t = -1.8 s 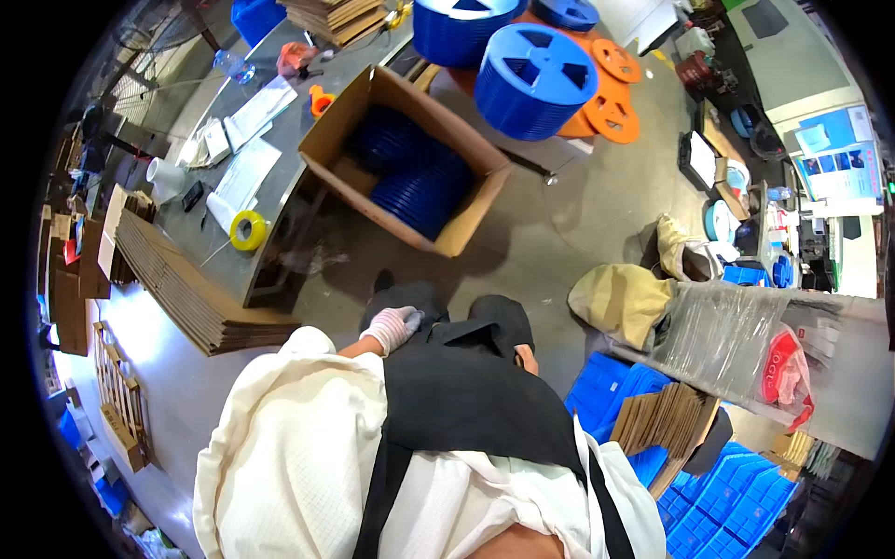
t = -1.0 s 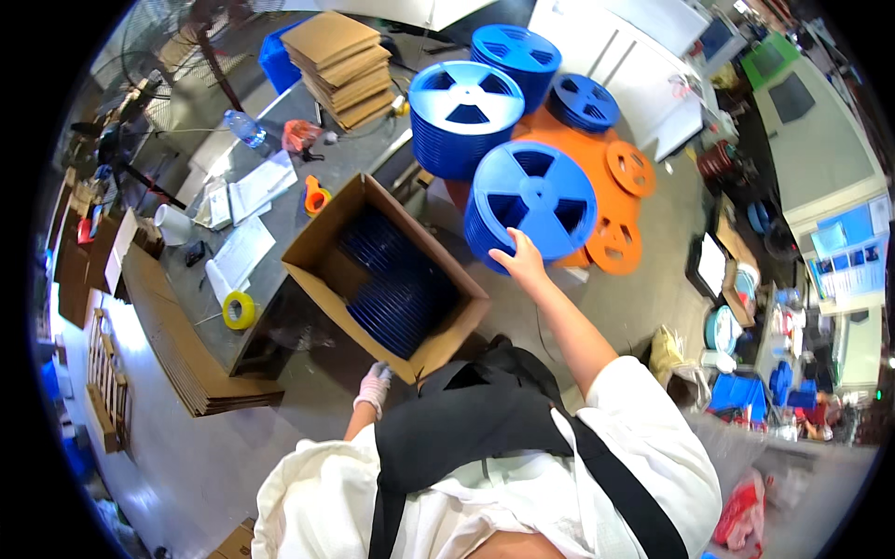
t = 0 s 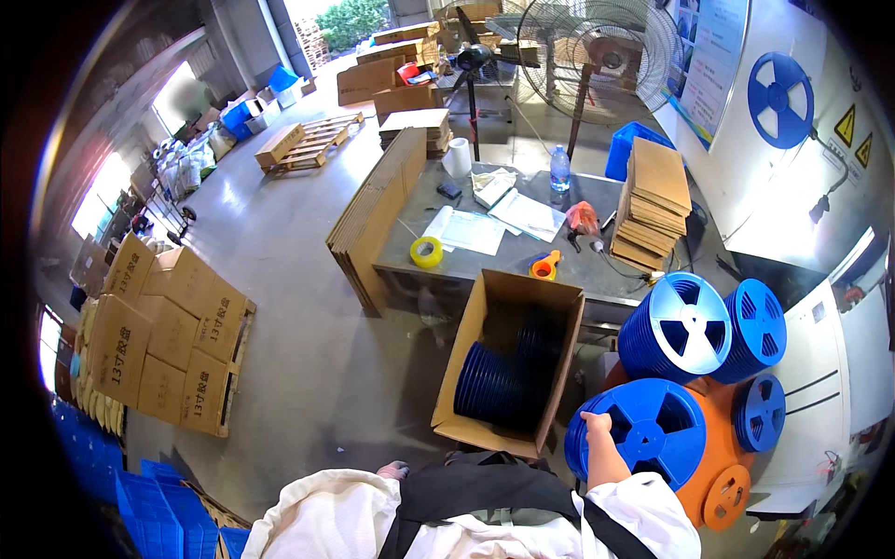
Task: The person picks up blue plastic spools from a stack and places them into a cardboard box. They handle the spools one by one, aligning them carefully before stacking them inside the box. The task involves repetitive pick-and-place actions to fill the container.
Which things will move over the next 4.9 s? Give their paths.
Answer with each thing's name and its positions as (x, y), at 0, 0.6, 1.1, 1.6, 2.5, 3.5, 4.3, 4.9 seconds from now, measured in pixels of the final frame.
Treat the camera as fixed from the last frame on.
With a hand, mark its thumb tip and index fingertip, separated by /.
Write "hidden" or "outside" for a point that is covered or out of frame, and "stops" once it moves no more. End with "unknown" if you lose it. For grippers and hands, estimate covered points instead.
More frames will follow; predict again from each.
stack of blue plastic spools: (643, 435) (680, 496) (562, 406) (560, 401) (558, 404) (565, 417) (562, 407) (577, 432)
stack of blue plastic spools: hidden hidden hidden hidden hidden (417, 351) (383, 335) (481, 386)
left hand: (408, 469)/(409, 469) (417, 429)/(418, 425) (431, 394)/(435, 386) (418, 390)/(418, 368) (443, 416)/(455, 416) (363, 391)/(374, 383) (396, 392)/(391, 372) (439, 443)/(452, 422)
right hand: (581, 414)/(592, 415) (632, 473)/(644, 465) (621, 457)/(593, 451) (604, 440)/(587, 446) (619, 429)/(594, 435) (581, 397)/(578, 389) (610, 445)/(603, 414) (594, 418)/(586, 393)

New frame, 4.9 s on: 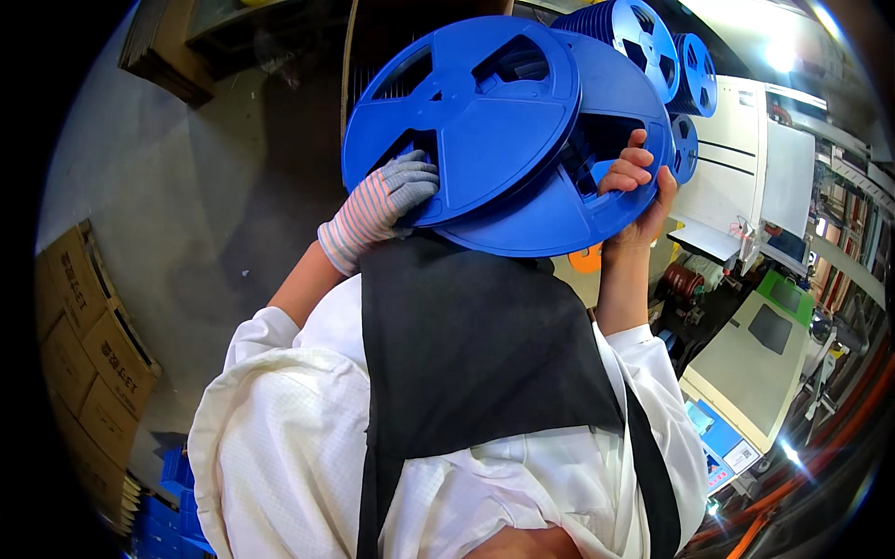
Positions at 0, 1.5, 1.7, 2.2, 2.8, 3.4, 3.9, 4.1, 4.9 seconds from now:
stack of blue plastic spools: (573, 161) (540, 127) (548, 126) (537, 117) (542, 128) (534, 155) (551, 146) (554, 142) (532, 108)
stack of blue plastic spools: (459, 119) (298, 102) (281, 110) (293, 126) (426, 113) (316, 106) (312, 107) (279, 116) (367, 92)
left hand: (418, 222)/(436, 188) (252, 164)/(258, 146) (260, 158)/(265, 146) (301, 156)/(298, 145) (413, 154)/(409, 132) (214, 213)/(224, 175) (206, 217)/(219, 177) (256, 159)/(260, 139) (413, 167)/(401, 125)
right hand: (666, 170)/(638, 131) (641, 193)/(625, 162) (664, 211)/(646, 177) (658, 187)/(636, 146) (526, 145)/(515, 119) (596, 162)/(574, 136) (610, 192)/(594, 148) (645, 227)/(632, 182) (565, 145)/(539, 107)

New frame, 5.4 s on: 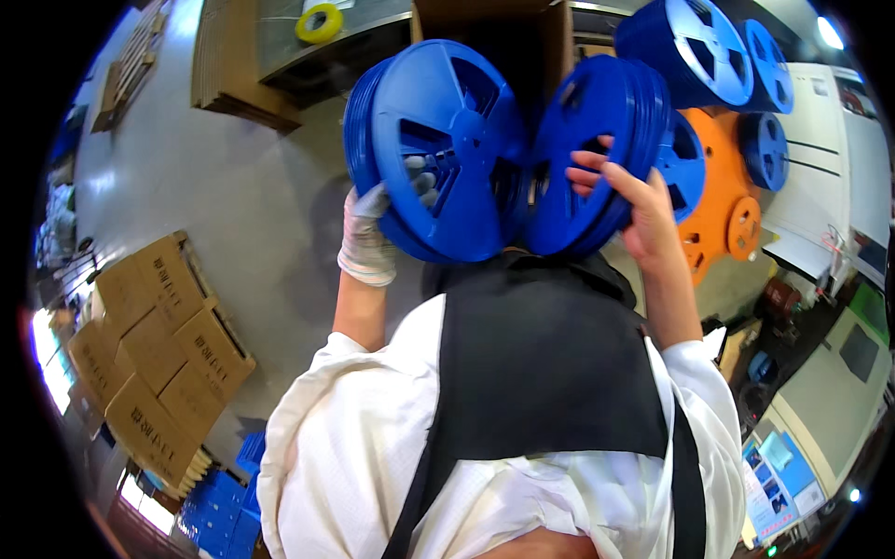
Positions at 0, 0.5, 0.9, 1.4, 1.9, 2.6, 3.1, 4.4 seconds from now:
stack of blue plastic spools: (594, 154) (609, 161) (620, 151) (627, 152) (596, 134) (628, 179) (624, 161) (628, 148)
stack of blue plastic spools: (434, 151) (368, 152) (362, 159) (391, 162) (465, 148) (410, 147) (363, 144) (418, 164)
left hand: (393, 184)/(405, 158) (289, 252)/(292, 220) (305, 234)/(310, 202) (371, 198)/(370, 172) (522, 193)/(502, 144) (304, 219)/(322, 172) (266, 251)/(271, 196) (410, 190)/(405, 162)
right hand: (610, 162)/(603, 142) (657, 167)/(640, 155) (717, 217)/(701, 184) (735, 242)/(727, 202) (615, 168)/(599, 138) (672, 179)/(653, 166) (709, 191)/(686, 165) (734, 235)/(717, 198)

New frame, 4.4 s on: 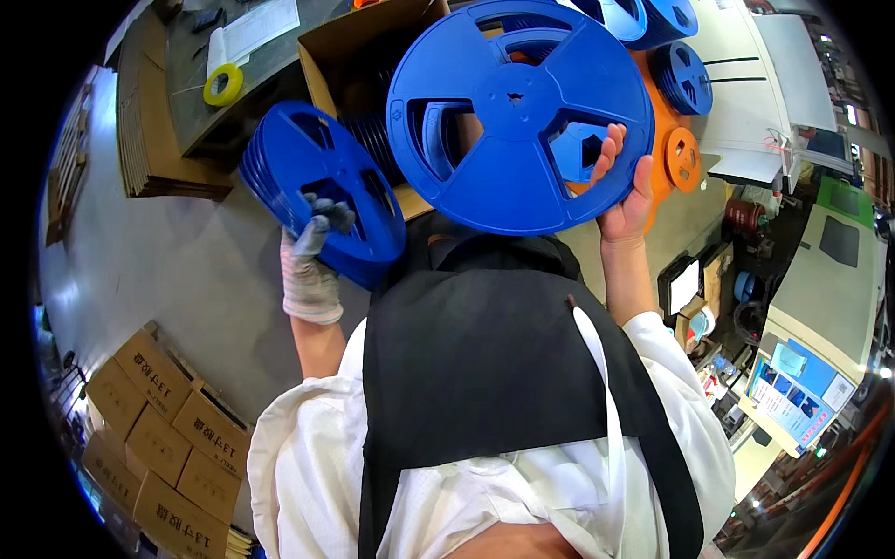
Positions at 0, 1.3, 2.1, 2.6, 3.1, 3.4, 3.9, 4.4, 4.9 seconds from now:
stack of blue plastic spools: (519, 112) (552, 114) (409, 104) (391, 131) (411, 120) (503, 108) (513, 87) (516, 96) (446, 125)
stack of blue plastic spools: (324, 191) (284, 179) (302, 186) (307, 194) (316, 187) (298, 214) (286, 223) (305, 209) (333, 189)
left hand: (322, 217)/(313, 193) (236, 301)/(225, 256) (280, 294)/(282, 243) (319, 296)/(319, 248) (310, 286)/(312, 239) (284, 253)/(279, 222) (281, 253)/(268, 228) (300, 239)/(291, 215) (322, 204)/(337, 167)
right hand: (653, 158)/(623, 128) (672, 150)/(635, 123) (398, 158)/(422, 108) (377, 190)/(390, 160) (409, 159)/(418, 133) (626, 136)/(597, 119) (657, 138)/(633, 113) (657, 142)/(632, 119) (594, 140)/(566, 125)

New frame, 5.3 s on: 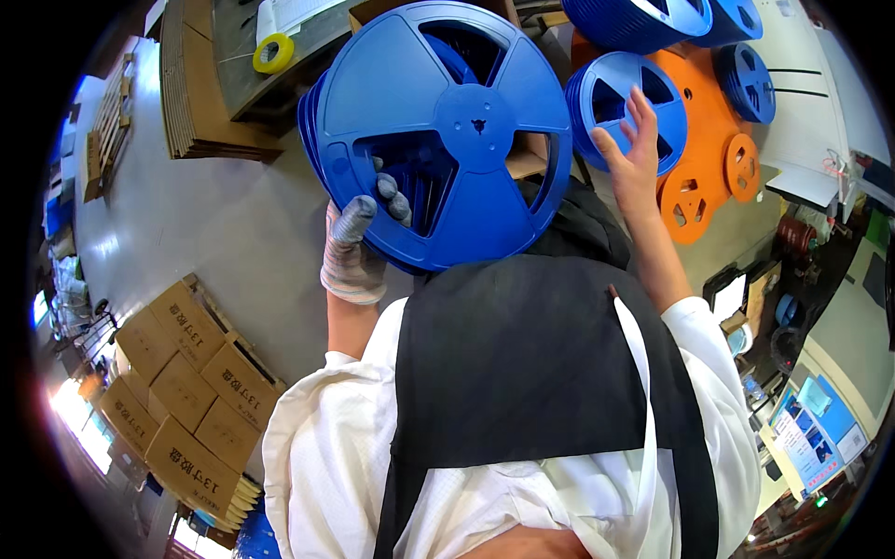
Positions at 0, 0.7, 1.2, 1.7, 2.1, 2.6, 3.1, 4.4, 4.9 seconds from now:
stack of blue plastic spools: (447, 134) (449, 146) (444, 135) (451, 123) (445, 128) (400, 131) (461, 75) hidden hidden
stack of blue plastic spools: (431, 137) (435, 149) (430, 139) (434, 130) (430, 134) (392, 146) (374, 196) (466, 149) (489, 127)
left hand: (371, 199)/(376, 160) (379, 208)/(380, 168) (381, 213)/(383, 170) (406, 228)/(404, 176) (406, 217)/(402, 170) (313, 223)/(320, 185) (324, 198)/(338, 172) (370, 270)/(370, 202) (458, 202)/(446, 152)
right hand: (590, 130)/(636, 91) (465, 204)/(462, 80) (447, 118)/(464, 80) (381, 131)/(448, 13) (400, 78)/(456, 9) (563, 127)/(517, 129) (628, 72)/(581, 60) (537, 132)/(502, 145) (565, 116)/(535, 125)

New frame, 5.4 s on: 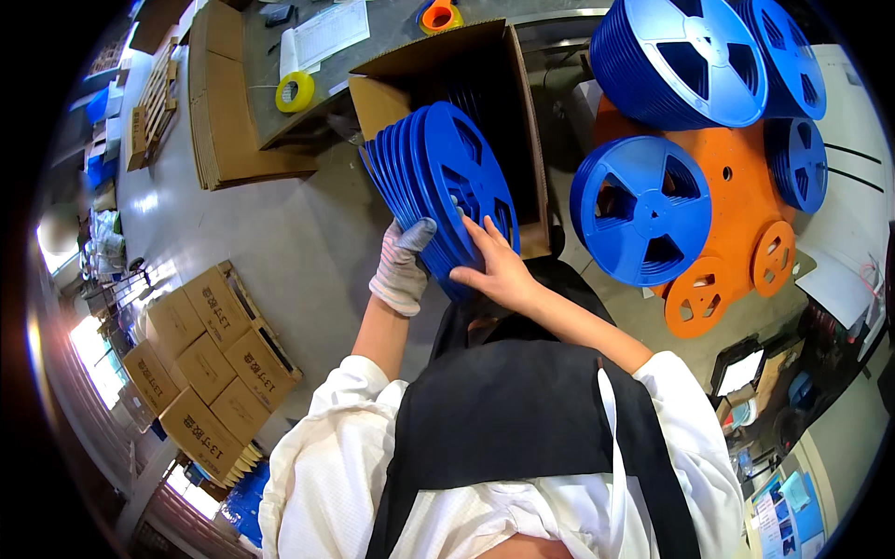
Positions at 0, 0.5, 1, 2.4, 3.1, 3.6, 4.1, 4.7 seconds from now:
stack of blue plastic spools: (441, 196) (407, 145) (401, 129) (409, 125) (427, 121) (414, 119) (424, 128) (420, 130)
left hand: (432, 221)/(439, 199) (393, 156)/(393, 146) (382, 141)/(384, 135) (393, 128)/(396, 120) (417, 120)/(414, 110) (403, 123)/(401, 114) (417, 128)/(414, 119) (421, 130)/(416, 123)
right hand: (453, 275)/(465, 219) (423, 172)/(428, 152) (421, 157)/(425, 143) (455, 129)/(466, 117) (507, 262)/(511, 257) (528, 264)/(532, 259) (533, 267)/(536, 263) unknown

